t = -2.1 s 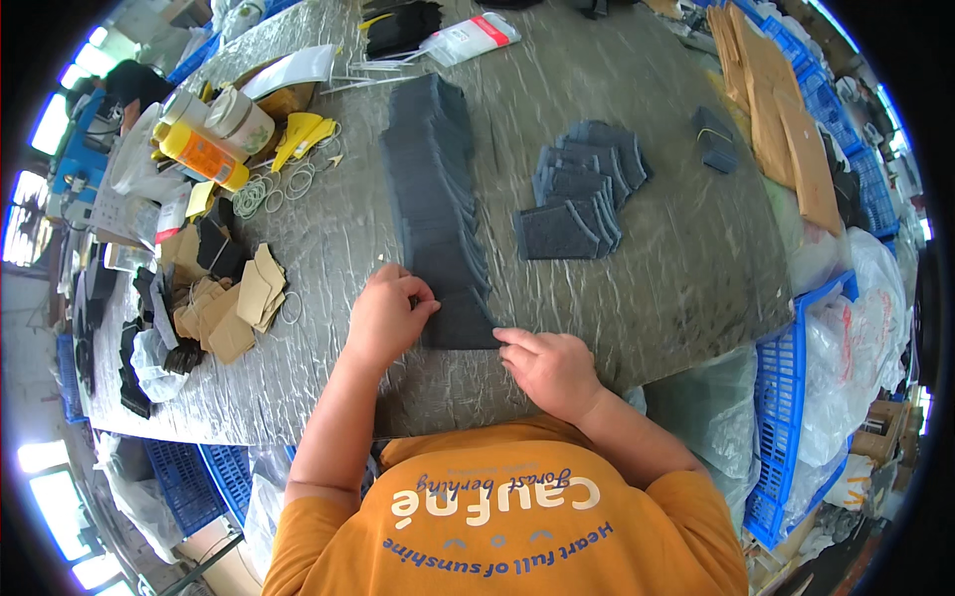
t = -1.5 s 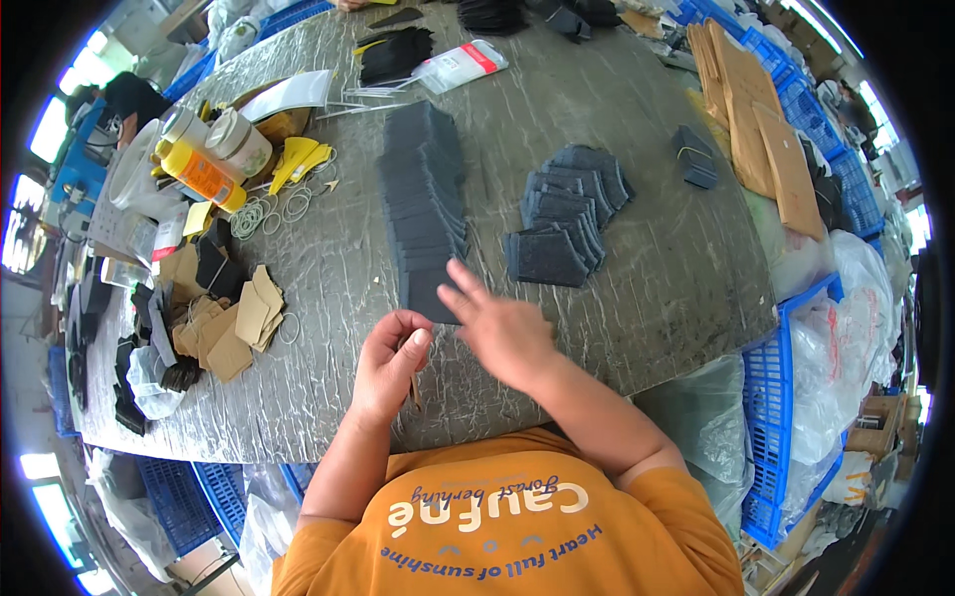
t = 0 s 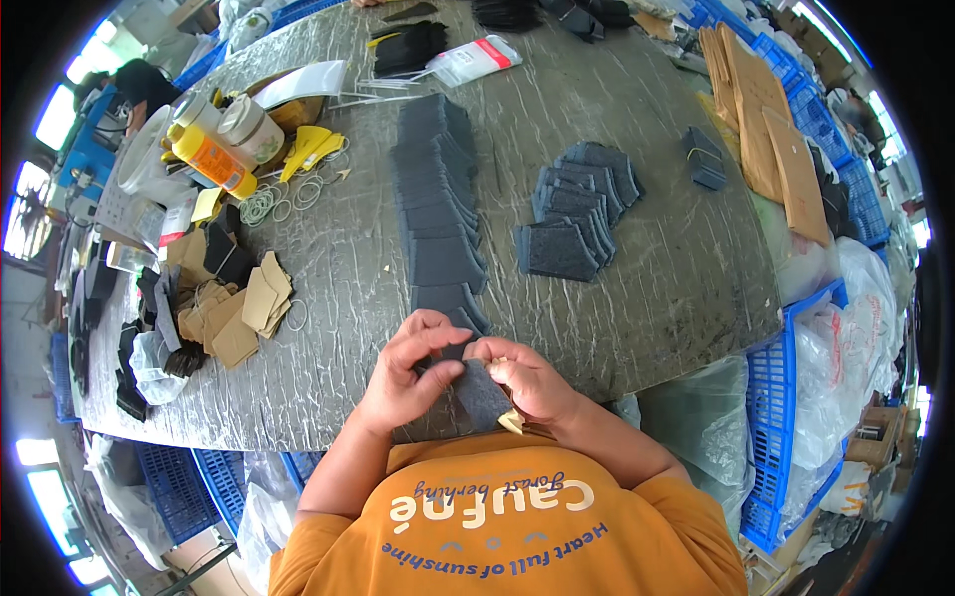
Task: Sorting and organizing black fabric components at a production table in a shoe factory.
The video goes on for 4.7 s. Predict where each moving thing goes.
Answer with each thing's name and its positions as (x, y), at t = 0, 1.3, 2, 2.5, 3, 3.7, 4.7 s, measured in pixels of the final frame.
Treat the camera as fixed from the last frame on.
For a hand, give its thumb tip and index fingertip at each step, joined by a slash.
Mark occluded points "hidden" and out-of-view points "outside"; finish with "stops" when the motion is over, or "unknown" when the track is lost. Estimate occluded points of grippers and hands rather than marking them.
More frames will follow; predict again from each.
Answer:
black fabric piece: (480, 395) (446, 345) (445, 340) (554, 260) (567, 262) stops
black fabric piece: hidden hidden hidden hidden hidden (493, 401) (450, 313)
stack of paper-backed black patches: (442, 359) hidden hidden (414, 379) hidden hidden hidden
left hand: (460, 371)/(463, 339) (412, 334)/(407, 334) (413, 330)/(408, 325) (422, 314)/(422, 313) (496, 390)/(473, 319) (471, 374)/(474, 366) (415, 304)/(410, 306)
right hand: (483, 369)/(469, 375) (511, 378)/(500, 361) (496, 380)/(483, 360) (569, 269)/(575, 249) (465, 390)/(462, 386) (488, 365)/(459, 366) (503, 369)/(491, 355)

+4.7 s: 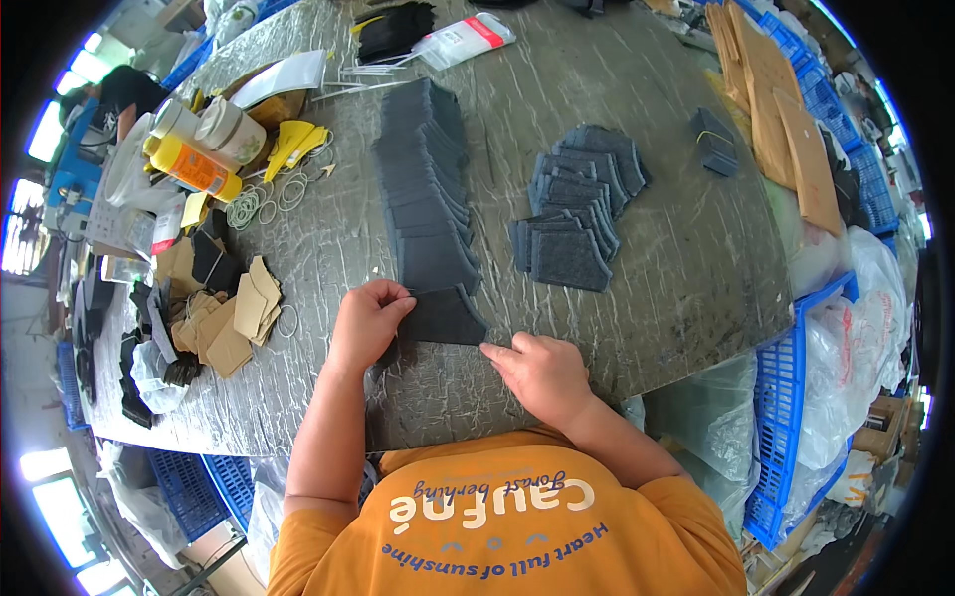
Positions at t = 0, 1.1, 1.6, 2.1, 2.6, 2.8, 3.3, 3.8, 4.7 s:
black fabric piece: (442, 317) (441, 316) (488, 318) (550, 271) stops
black fabric piece: hidden hidden hidden hidden hidden hidden (449, 411) (457, 368) (458, 349)
bunch of tan backing papers: hidden (579, 363) (542, 344) (502, 413) (504, 419) (499, 426) (498, 430) (544, 396) hidden
stack of paper-backed black patches: hidden hidden (423, 356) hidden hidden hidden hidden hidden (406, 378)
left hand: (409, 303)/(404, 305) (411, 301)/(405, 297) (435, 306)/(426, 301) (479, 362)/(462, 316) (490, 409)/(481, 325) (456, 387)/(481, 332) (448, 390)/(478, 337) (441, 367)/(434, 370) (423, 336)/(420, 335)
right hand: (502, 368)/(489, 354) (499, 363)/(493, 353) (517, 313)/(522, 306) (467, 391)/(462, 383) (464, 409)/(464, 403) (459, 403)/(454, 400) (462, 409)/(459, 406) (559, 333)/(548, 331) (726, 343)/(741, 333)

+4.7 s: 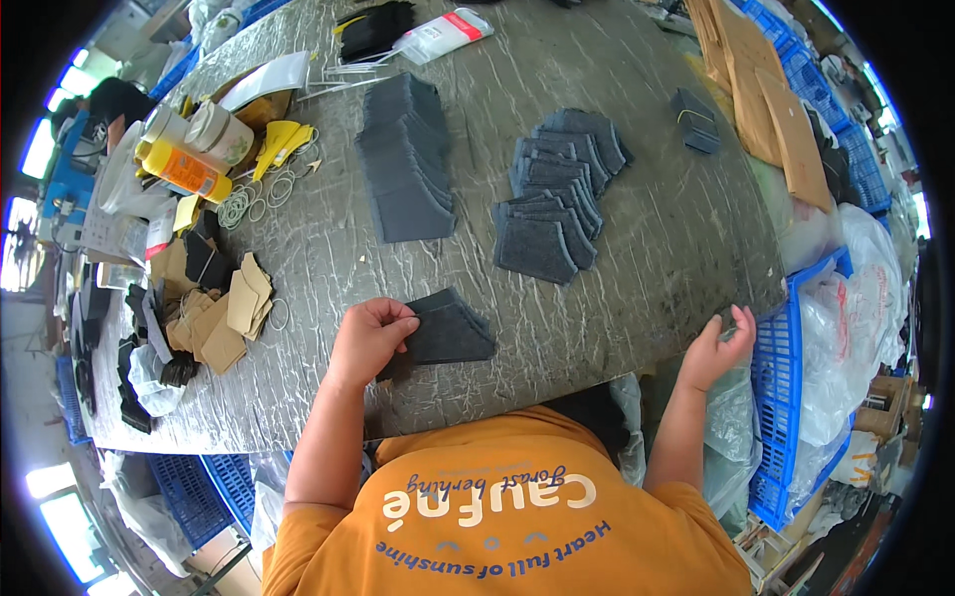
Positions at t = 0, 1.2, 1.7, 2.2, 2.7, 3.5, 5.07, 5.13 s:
black fabric piece: (446, 334) (446, 332) (461, 335) (547, 270) (547, 270) (492, 326) (433, 349) (443, 345)
stack of paper-backed black patches: (397, 367) hidden (412, 374) hidden hidden hidden (383, 394) (386, 392)
left hand: (412, 324)/(409, 323) (420, 327)/(412, 322) (437, 337)/(425, 339) (450, 331)/(442, 298) (465, 363)/(466, 322) (477, 321)/(466, 299) (398, 341)/(393, 340) (409, 335)/(403, 334)
right hand: (718, 320)/(733, 309) (478, 395)/(469, 358) (470, 333)/(475, 296) (445, 375)/(445, 369) (446, 390)/(442, 384) (495, 350)/(491, 315) (512, 366)/(514, 360) (515, 382)/(515, 375)

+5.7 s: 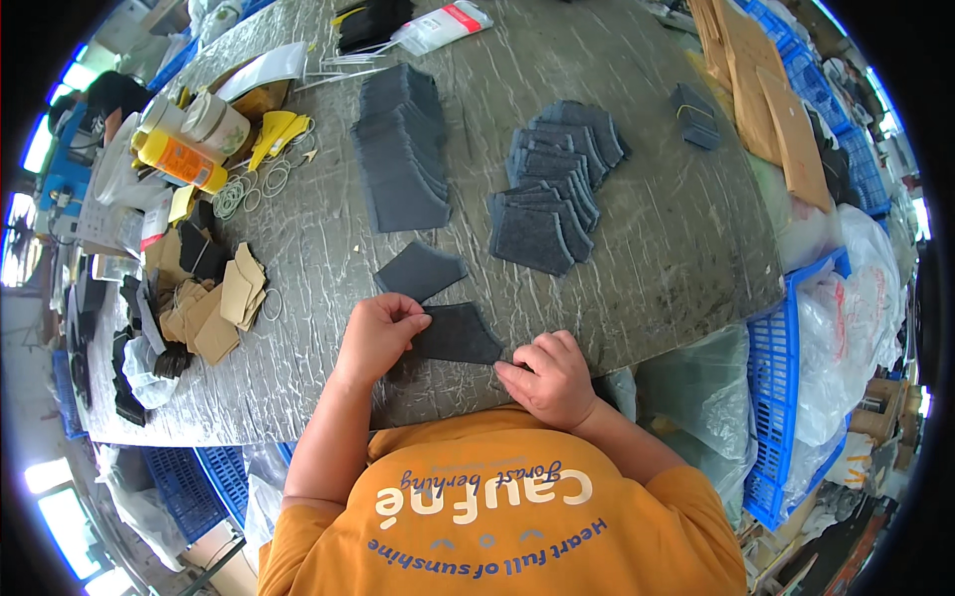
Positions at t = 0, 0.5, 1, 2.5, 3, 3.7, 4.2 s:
black fabric piece: (454, 334) (453, 334) (454, 335) (523, 233) stops
left hand: (424, 318)/(417, 321) (425, 321)/(419, 323) (426, 324)/(417, 318) (388, 295)/(416, 300) (431, 304)/(443, 303) (393, 326)/(390, 326) (410, 303)/(408, 304)
right hand: (509, 378)/(505, 371) (506, 374)/(503, 367) (501, 386)/(492, 368) (530, 269)/(529, 228) (438, 369)/(439, 368) (550, 283)/(554, 278) (496, 353)/(494, 345)

